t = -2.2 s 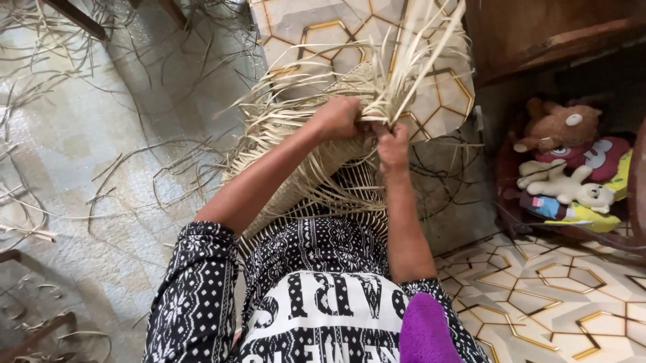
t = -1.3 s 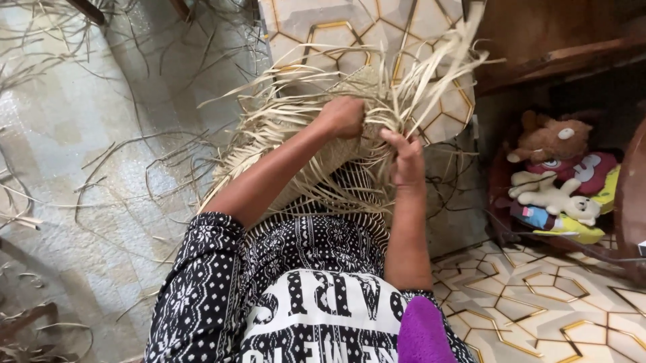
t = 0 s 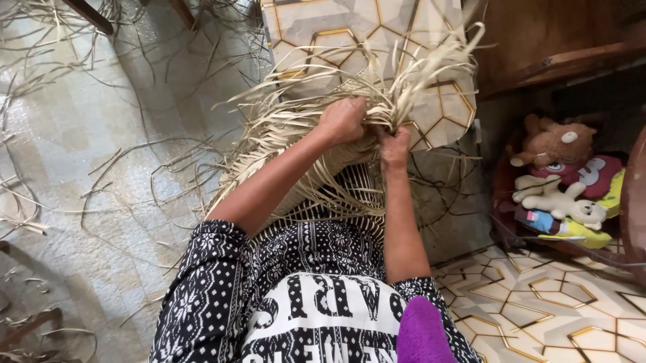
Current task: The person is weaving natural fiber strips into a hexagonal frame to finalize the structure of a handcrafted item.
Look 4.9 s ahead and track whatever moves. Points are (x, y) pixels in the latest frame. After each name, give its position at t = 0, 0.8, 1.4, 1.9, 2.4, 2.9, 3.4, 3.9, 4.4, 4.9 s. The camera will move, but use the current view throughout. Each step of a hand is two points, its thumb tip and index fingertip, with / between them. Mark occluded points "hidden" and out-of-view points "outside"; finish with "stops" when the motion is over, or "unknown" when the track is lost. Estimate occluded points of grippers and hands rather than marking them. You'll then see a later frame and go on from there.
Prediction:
partly woven straw piece with loose fiber strips: (323, 146) (323, 146) (322, 147) (320, 145) (316, 152) (320, 152) (322, 131) (317, 128) (318, 130) (324, 132)
left hand: (357, 128)/(358, 119) (359, 124)/(358, 126) (355, 123)/(351, 131) (366, 76)/(363, 81) (288, 16)/(287, 16) (324, 132)/(326, 130) (315, 112)/(317, 114) (324, 112)/(320, 117) (327, 123)/(326, 123) (332, 125)/(331, 126)
right hand: (370, 117)/(373, 129) (398, 138)/(418, 125) (328, 183)/(359, 131) (356, 173)/(356, 184) (360, 181)/(361, 170) (363, 172)/(362, 157) (400, 240)/(406, 230) (394, 143)/(391, 130) (368, 117)/(365, 121) (375, 118)/(375, 121)

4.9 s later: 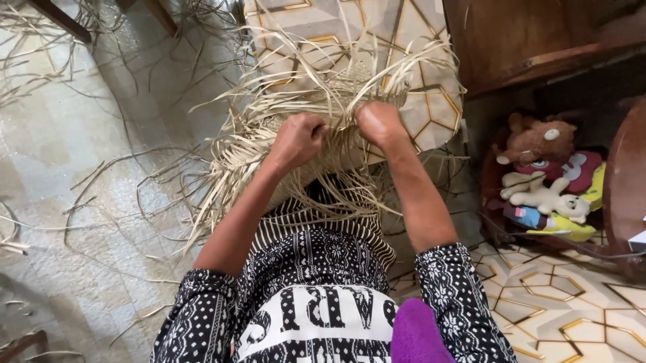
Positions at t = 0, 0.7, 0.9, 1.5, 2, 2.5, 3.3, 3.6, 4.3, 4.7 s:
left hand: (326, 132)/(325, 134) (337, 118)/(326, 123) (344, 111)/(329, 120) (337, 126)/(331, 125) (323, 136)/(323, 132) (320, 125)/(330, 123) (189, 48)/(190, 38) (323, 122)/(317, 121) (322, 127)/(324, 132) (331, 131)/(328, 134)
right hand: (367, 124)/(368, 126) (434, 78)/(422, 89) outside/(625, 143) (368, 128)/(371, 126) (260, 139)/(248, 133) (333, 109)/(329, 117) (330, 109)/(329, 119) (334, 100)/(332, 119) (348, 114)/(352, 124) (355, 148)/(357, 147)

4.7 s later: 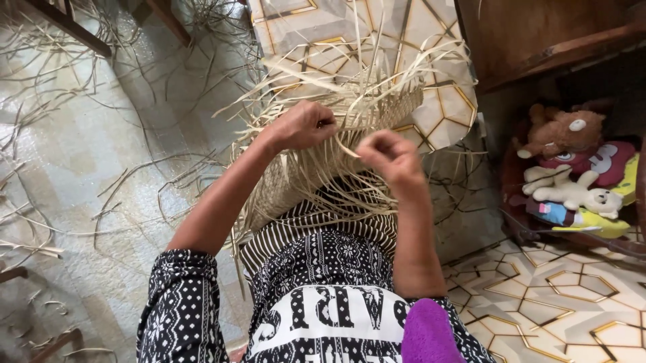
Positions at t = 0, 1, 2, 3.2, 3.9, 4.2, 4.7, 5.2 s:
left hand: (333, 134)/(330, 137) (337, 138)/(330, 139) (337, 139)/(331, 142) (344, 133)/(340, 134) (348, 136)/(342, 141) (345, 141)/(343, 143) (346, 138)/(340, 138) (342, 134)/(337, 134)
right hand: (355, 151)/(358, 149) (368, 120)/(368, 118) (345, 128)/(350, 130) (342, 142)/(343, 145) (351, 142)/(349, 143) (363, 133)/(363, 140) (356, 130)/(358, 128) (354, 126)/(354, 130)

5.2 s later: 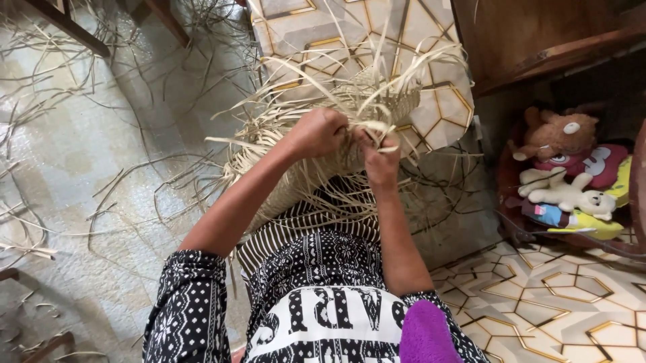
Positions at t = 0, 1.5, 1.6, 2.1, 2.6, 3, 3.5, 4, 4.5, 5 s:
right hand: (353, 127)/(353, 131) (350, 138)/(349, 152) (363, 133)/(361, 141) (355, 127)/(355, 129) (350, 137)/(351, 145) (337, 141)/(341, 153) (353, 138)/(349, 141) (376, 119)/(377, 117) (358, 137)/(363, 140) (346, 130)/(349, 140)

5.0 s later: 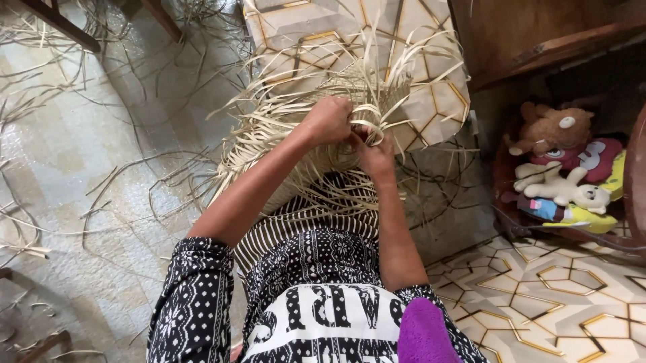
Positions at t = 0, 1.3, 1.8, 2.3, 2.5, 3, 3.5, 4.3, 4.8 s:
left hand: (347, 127)/(343, 129) (348, 128)/(342, 126) (350, 127)/(345, 131) (347, 126)/(342, 124) (350, 124)/(346, 122) (347, 119)/(341, 116) (345, 118)/(343, 118) (350, 122)/(353, 120) (345, 114)/(342, 115)
right hand: (344, 126)/(347, 136) (368, 137)/(364, 130) (356, 131)/(356, 136) (375, 101)/(383, 102) (355, 114)/(358, 115) (352, 126)/(355, 125) (352, 126)/(352, 131) (362, 117)/(362, 122) (342, 131)/(344, 133)

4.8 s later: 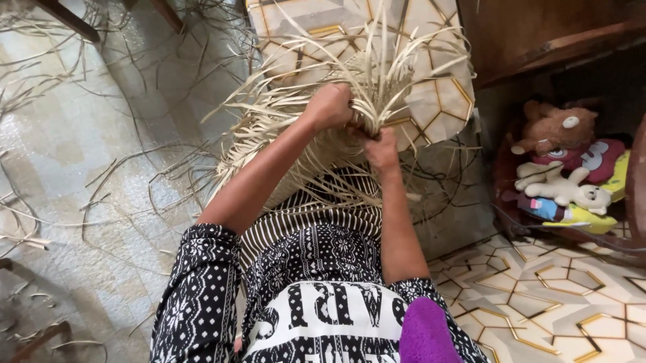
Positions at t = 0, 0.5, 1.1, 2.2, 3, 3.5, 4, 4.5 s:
partly woven straw piece with loose fiber strips: (321, 134) (319, 135) (316, 137) (320, 131) (319, 136) (317, 142) (316, 143) (310, 147)
left hand: (349, 112)/(346, 112) (354, 116)/(356, 114) (349, 117)/(353, 119) (357, 119)/(353, 117) (357, 116)/(355, 111) (359, 123)/(356, 129) (353, 123)/(354, 129) (352, 122)/(351, 129)
right hand: (346, 129)/(348, 131) (356, 127)/(357, 134) (359, 114)/(366, 112) (377, 120)/(376, 128) (362, 130)/(359, 132) (381, 125)/(406, 117) (456, 188)/(511, 195) (317, 171)/(351, 137)

